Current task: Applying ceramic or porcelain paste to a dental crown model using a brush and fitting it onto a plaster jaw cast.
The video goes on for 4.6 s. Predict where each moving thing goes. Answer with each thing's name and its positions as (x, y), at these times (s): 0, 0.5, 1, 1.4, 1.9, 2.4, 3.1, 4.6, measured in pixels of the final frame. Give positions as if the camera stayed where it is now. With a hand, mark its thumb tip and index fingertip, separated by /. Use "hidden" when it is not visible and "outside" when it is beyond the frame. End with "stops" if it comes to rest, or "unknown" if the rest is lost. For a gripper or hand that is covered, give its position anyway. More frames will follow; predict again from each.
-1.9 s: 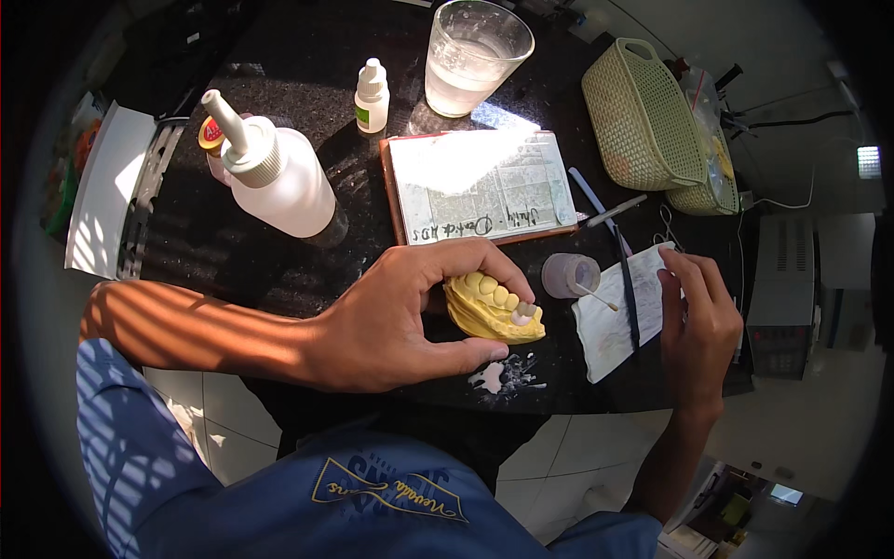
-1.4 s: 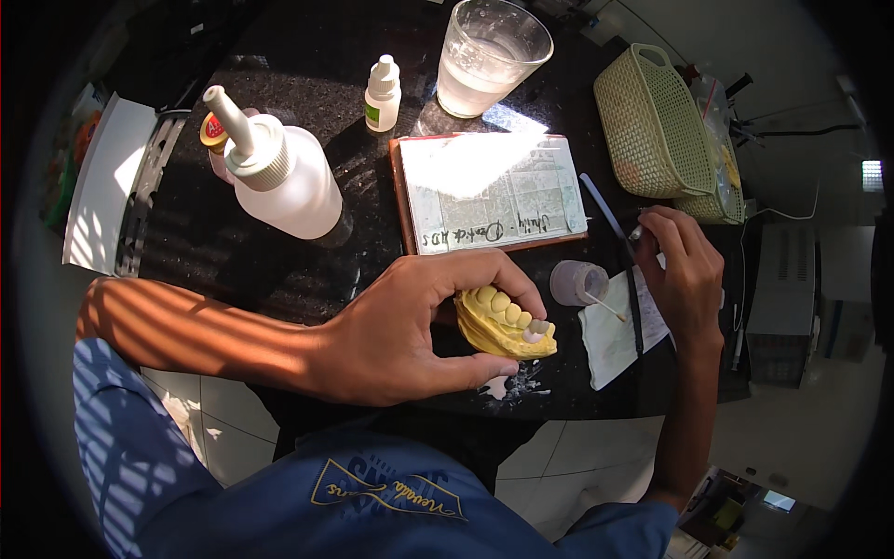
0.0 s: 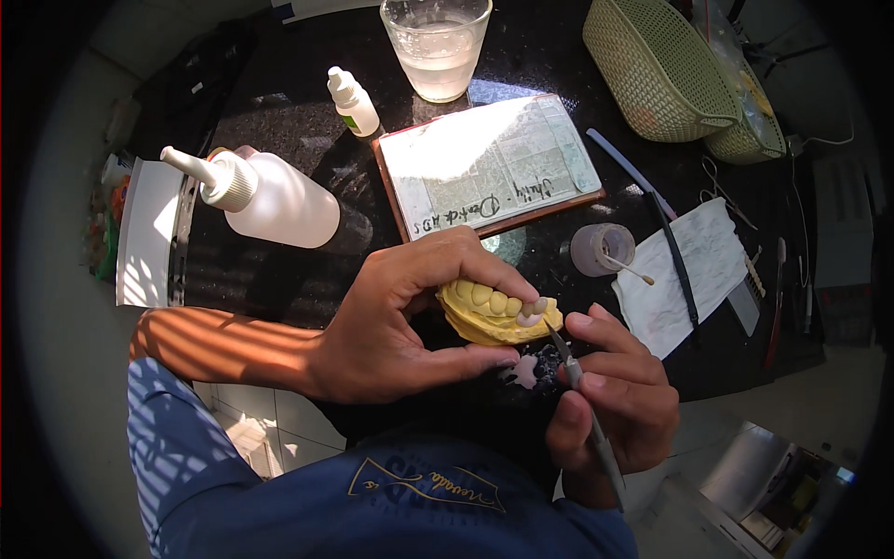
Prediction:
metal-handled scalpel: (588, 415) (582, 414) (576, 411) (575, 409) (573, 411) (577, 408) (670, 423) (597, 424)
left hand: (507, 368)/(522, 298) (511, 375)/(525, 292) (514, 374)/(525, 291) (513, 374)/(523, 294) (515, 372)/(523, 298) (516, 374)/(524, 297) (508, 379)/(527, 295) (505, 392)/(531, 324)
right hand: (548, 387)/(598, 374) (537, 381)/(581, 374) (533, 376)/(571, 373) (533, 384)/(573, 373) (532, 379)/(571, 377) (537, 381)/(580, 374) (730, 486)/(732, 360) (548, 402)/(596, 386)

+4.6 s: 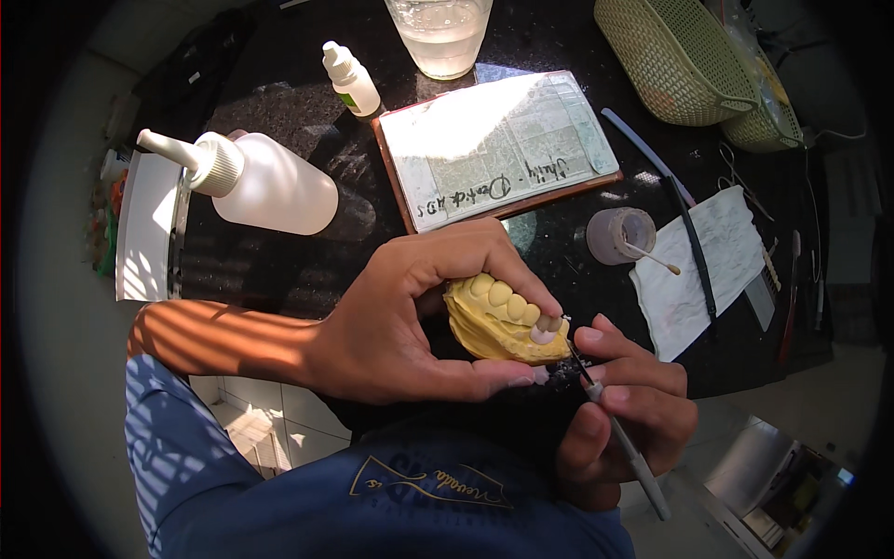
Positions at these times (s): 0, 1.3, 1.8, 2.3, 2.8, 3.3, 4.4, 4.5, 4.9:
yellow plaster jaw cast with crowns: (504, 321) (539, 306) (530, 393) (508, 429) (504, 439) (506, 443) (512, 439) stops
metal-handled scalpel: (616, 426) (618, 419) (677, 486) (652, 524) (645, 535) (647, 534) (646, 528) (648, 529) (643, 535)
left hand: (517, 390)/(546, 316) (505, 341)/(543, 204) (479, 453)/(554, 268) (474, 531)/(525, 280) outside/(516, 285) outside/(515, 287) (463, 518)/(540, 307) (458, 494)/(540, 311) (475, 482)/(543, 311)
right hand: (563, 401)/(615, 385) (556, 374)/(622, 353) (605, 477)/(655, 448) (561, 485)/(614, 484) (558, 519)/(608, 484) (565, 514)/(611, 482) (557, 493)/(609, 494) (558, 490)/(606, 490) (565, 514)/(603, 486)

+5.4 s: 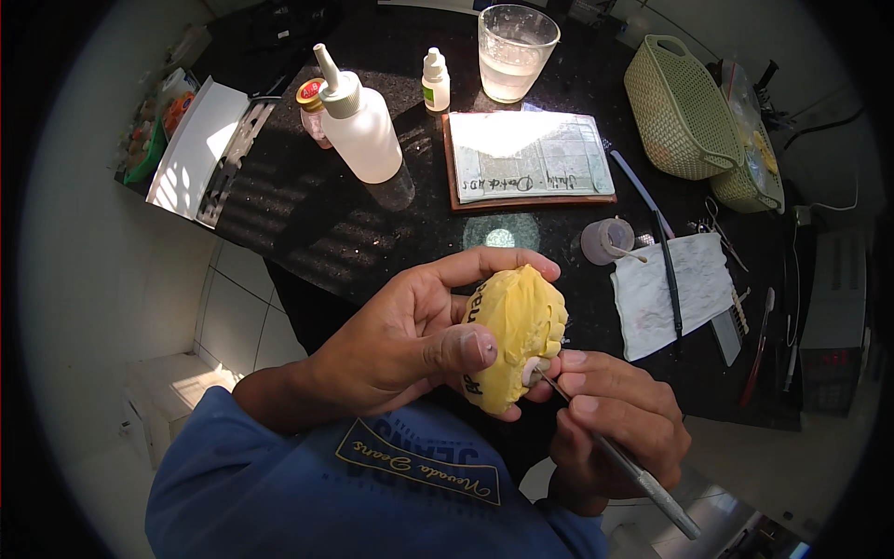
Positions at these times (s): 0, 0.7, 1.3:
metal-handled scalpel: (615, 450) (632, 440) (640, 450)
right hand: (536, 410)/(576, 395) (564, 407)/(609, 400) (578, 433)/(623, 413)

